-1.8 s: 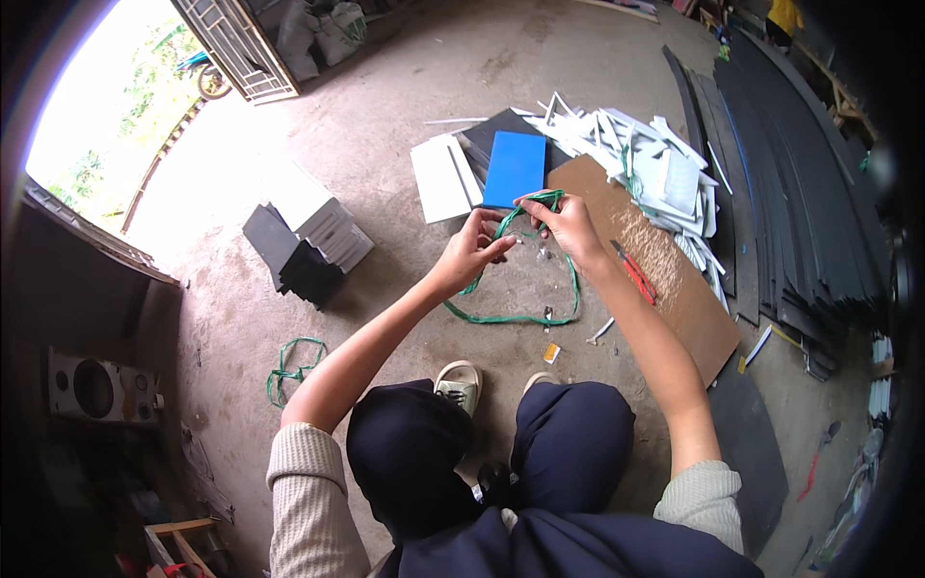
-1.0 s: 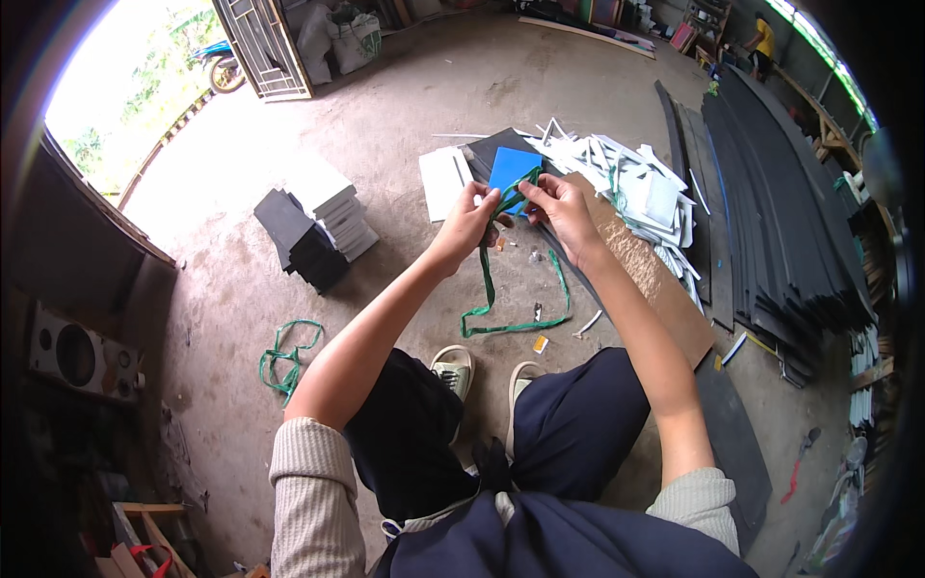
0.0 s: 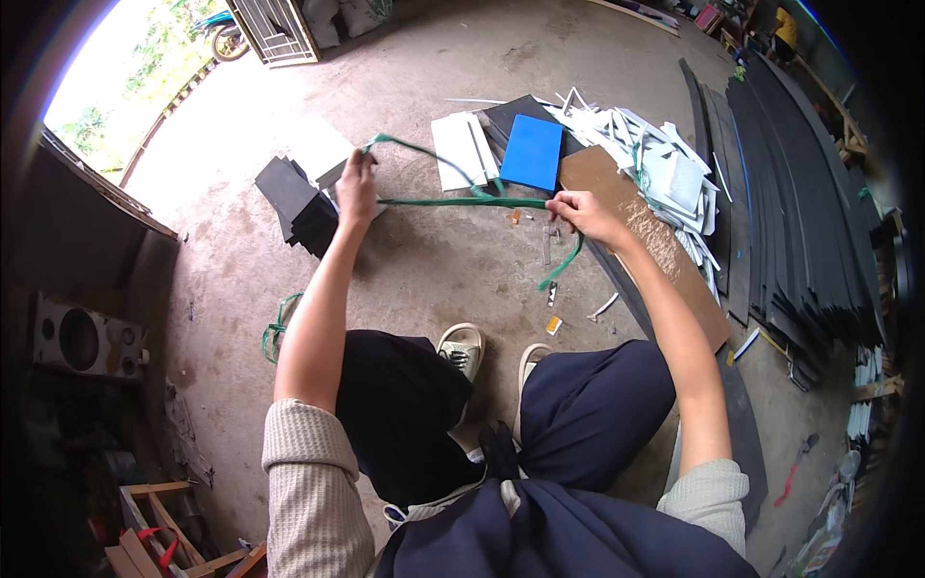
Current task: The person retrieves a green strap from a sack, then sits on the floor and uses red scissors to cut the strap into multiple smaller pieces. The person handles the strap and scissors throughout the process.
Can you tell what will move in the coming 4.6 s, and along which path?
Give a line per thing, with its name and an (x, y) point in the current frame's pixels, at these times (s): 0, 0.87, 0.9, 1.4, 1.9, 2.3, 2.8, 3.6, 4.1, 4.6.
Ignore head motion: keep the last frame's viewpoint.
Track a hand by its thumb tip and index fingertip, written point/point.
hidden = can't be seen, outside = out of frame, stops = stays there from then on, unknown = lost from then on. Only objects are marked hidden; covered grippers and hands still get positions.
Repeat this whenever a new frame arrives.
green plastic strap: (448, 201) (492, 180) (485, 176) (514, 190) (519, 254) (523, 248) (530, 255) (523, 260) (517, 261) (539, 261)
left hand: (367, 155)/(370, 158) (468, 176)/(463, 179) (456, 172)/(451, 176) (516, 208)/(515, 189) (527, 188)/(519, 184) (536, 196)/(519, 176) (552, 183)/(538, 174) (536, 154)/(533, 154) (538, 161)/(524, 142) (534, 157)/(521, 141)
right hand: (546, 204)/(550, 219) (576, 197)/(580, 207) (584, 196)/(588, 207) (558, 186)/(563, 192) (558, 162)/(552, 156) (570, 144)/(577, 148) (548, 150)/(560, 154) (552, 154)/(552, 153) (548, 164)/(549, 162) (549, 162)/(547, 160)

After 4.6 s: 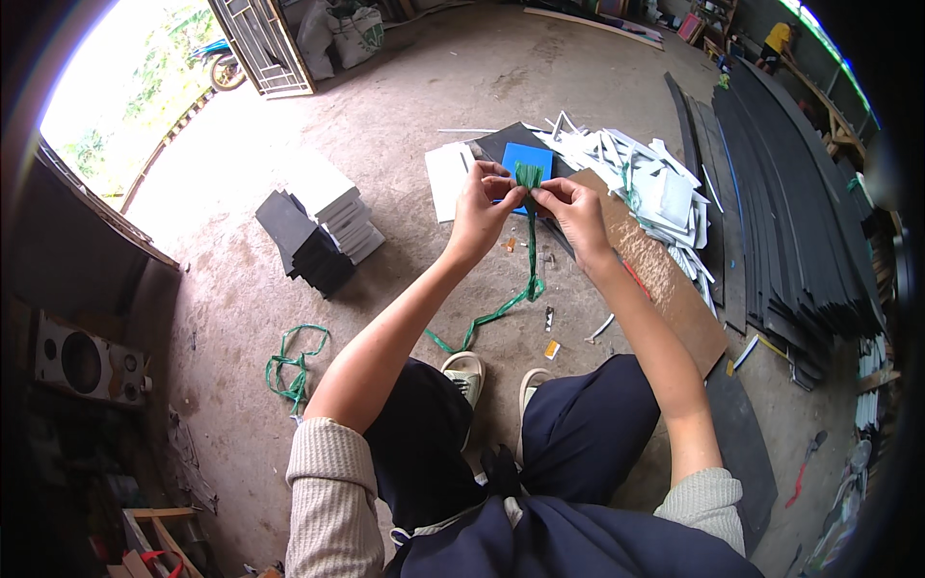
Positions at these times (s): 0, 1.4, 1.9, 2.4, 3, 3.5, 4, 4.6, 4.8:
green plastic strap: (530, 289) (524, 289) (531, 288) (520, 295) (522, 275) (487, 186) (476, 270) (487, 227) (466, 223)
green plastic strap: hidden hidden hidden hidden hidden (601, 184) (543, 325) (509, 231) (549, 223)
left hand: (522, 188)/(508, 173) (519, 184)/(516, 183) (529, 192)/(522, 190) (525, 190)/(525, 191) (490, 192)/(477, 175) (341, 212)/(355, 217) (431, 305)/(418, 281) (490, 234)/(490, 243) (436, 236)/(441, 247)
right hand: (536, 193)/(534, 190) (543, 185)/(539, 186) (542, 189)/(540, 185) (538, 194)/(538, 187) (566, 192)/(568, 181) (683, 187)/(679, 194) (593, 301)/(597, 279) (505, 236)/(505, 238) (567, 218)/(565, 227)

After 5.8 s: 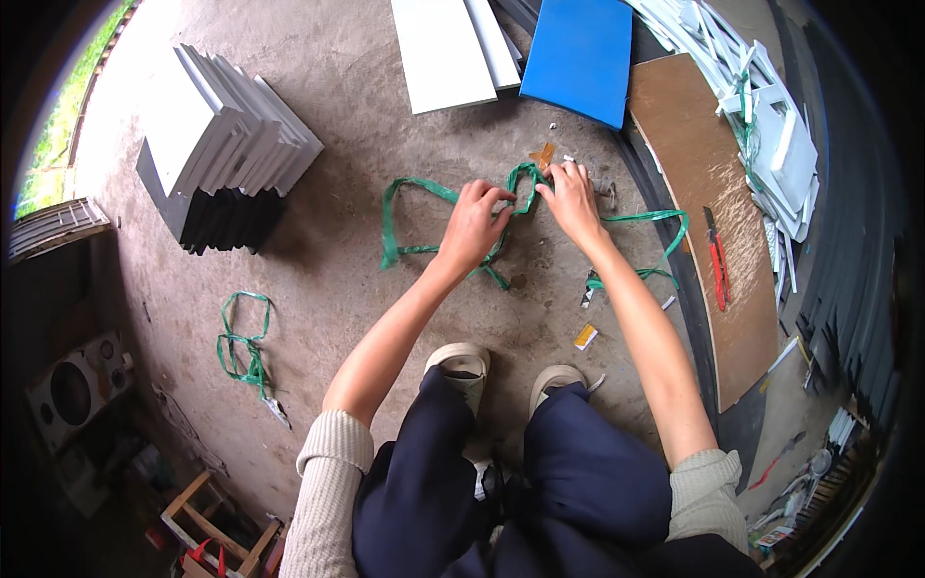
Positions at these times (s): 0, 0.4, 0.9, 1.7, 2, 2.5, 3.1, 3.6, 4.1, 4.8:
green plastic strap: (419, 184) (406, 195) (369, 169) (391, 258) (347, 284) (347, 284) (347, 284) (352, 284) (213, 317) (347, 482)
green plastic strap: (650, 217) (602, 272) (611, 281) (636, 202) (621, 193) hidden (166, 574) outside stops
left hand: (511, 211)/(510, 197) (527, 202)/(526, 217) (499, 196)/(481, 195) (334, 203)/(331, 213) (491, 228)/(444, 125) (69, 448)/(77, 413) (212, 397)/(207, 394) (340, 313)/(328, 301) (178, 338)/(191, 333) (268, 523)/(299, 397)
right hand: (542, 185)/(549, 173) (563, 186)/(566, 185) (528, 195)/(533, 200) (749, 160)/(742, 169) (793, 71)/(781, 96) unknown

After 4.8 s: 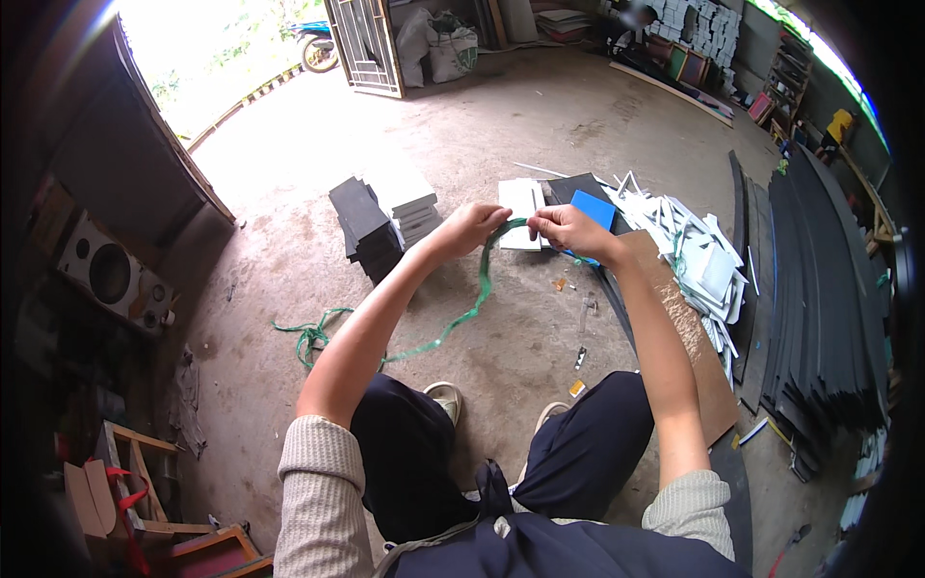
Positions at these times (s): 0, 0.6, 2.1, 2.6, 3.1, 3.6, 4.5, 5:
green plastic strap: (484, 275) (451, 281) (467, 294) (447, 295) (457, 285) (456, 277) (482, 299) (475, 292)
left hand: (508, 212)/(502, 225) (454, 204)/(454, 198) (495, 223)/(495, 222) (499, 235)/(504, 243) (474, 224)/(479, 232) (498, 238)/(494, 218) (515, 227)/(504, 242) (519, 234)/(514, 247)
right hand: (530, 222)/(534, 242) (541, 244)/(544, 264) (553, 210)/(550, 207) (548, 218)/(544, 216) (590, 204)/(587, 197) (569, 214)/(561, 206) (524, 241)/(533, 195) (544, 225)/(545, 203)

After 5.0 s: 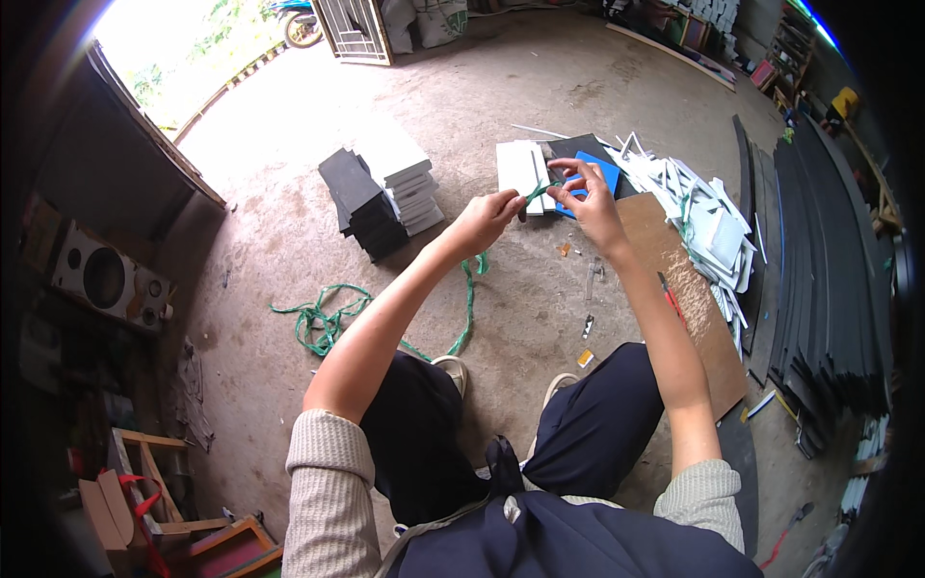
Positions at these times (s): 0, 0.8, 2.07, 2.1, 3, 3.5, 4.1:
green plastic strap: (478, 264) (482, 271) (485, 280) (485, 279) (462, 270) (448, 260) (466, 270)
left hand: (525, 201)/(519, 215) (521, 213)/(512, 211) (510, 218)/(508, 201) (509, 217)/(508, 201) (500, 213)/(496, 211) (498, 194)/(503, 203) (514, 190)/(511, 213)
right hand: (551, 191)/(551, 167) (517, 222)/(507, 215) (503, 231)/(506, 235) (503, 231)/(506, 235) (522, 217)/(527, 209) (559, 184)/(566, 191) (551, 194)/(559, 193)

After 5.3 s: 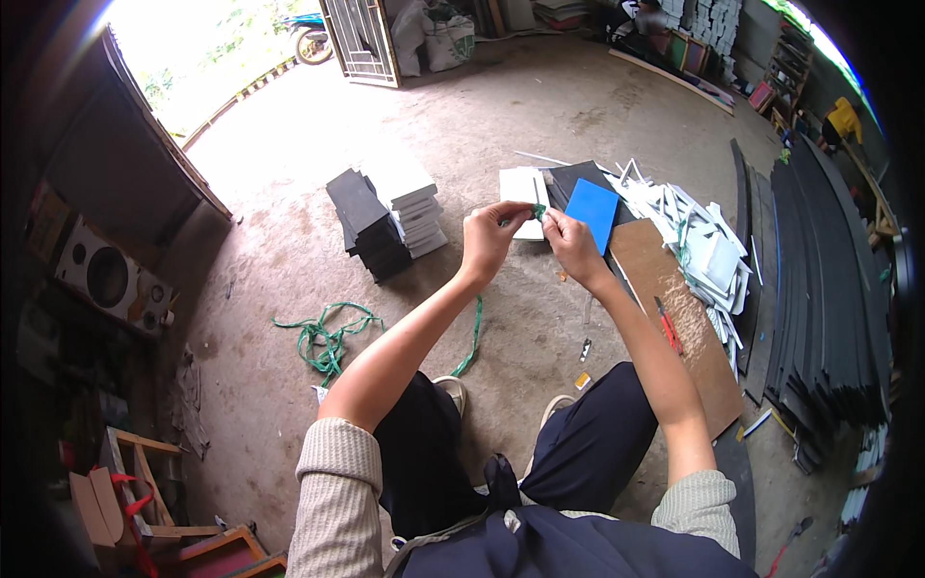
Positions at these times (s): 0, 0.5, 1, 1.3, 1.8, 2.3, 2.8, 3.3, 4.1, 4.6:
green plastic strap: (478, 306) (500, 302) (460, 318) (501, 282) (502, 287) (527, 309) (504, 287) (499, 301) (511, 299) (486, 295)
left hand: (529, 216)/(530, 206) (523, 214)/(524, 209) (529, 214)/(528, 206) (526, 209)/(527, 205) (530, 213)/(527, 210) (527, 221)/(528, 232) (536, 220)/(530, 216) (542, 211)/(535, 201) (541, 207)/(543, 210) (531, 206)/(528, 206)
right hand: (546, 219)/(546, 223) (534, 231)/(537, 231) (544, 213)/(543, 207) (536, 221)/(532, 198) (540, 219)/(536, 206) (544, 219)/(544, 214) (546, 214)/(548, 211) (554, 206)/(553, 201) (555, 208)/(552, 207) (552, 207)/(560, 186)

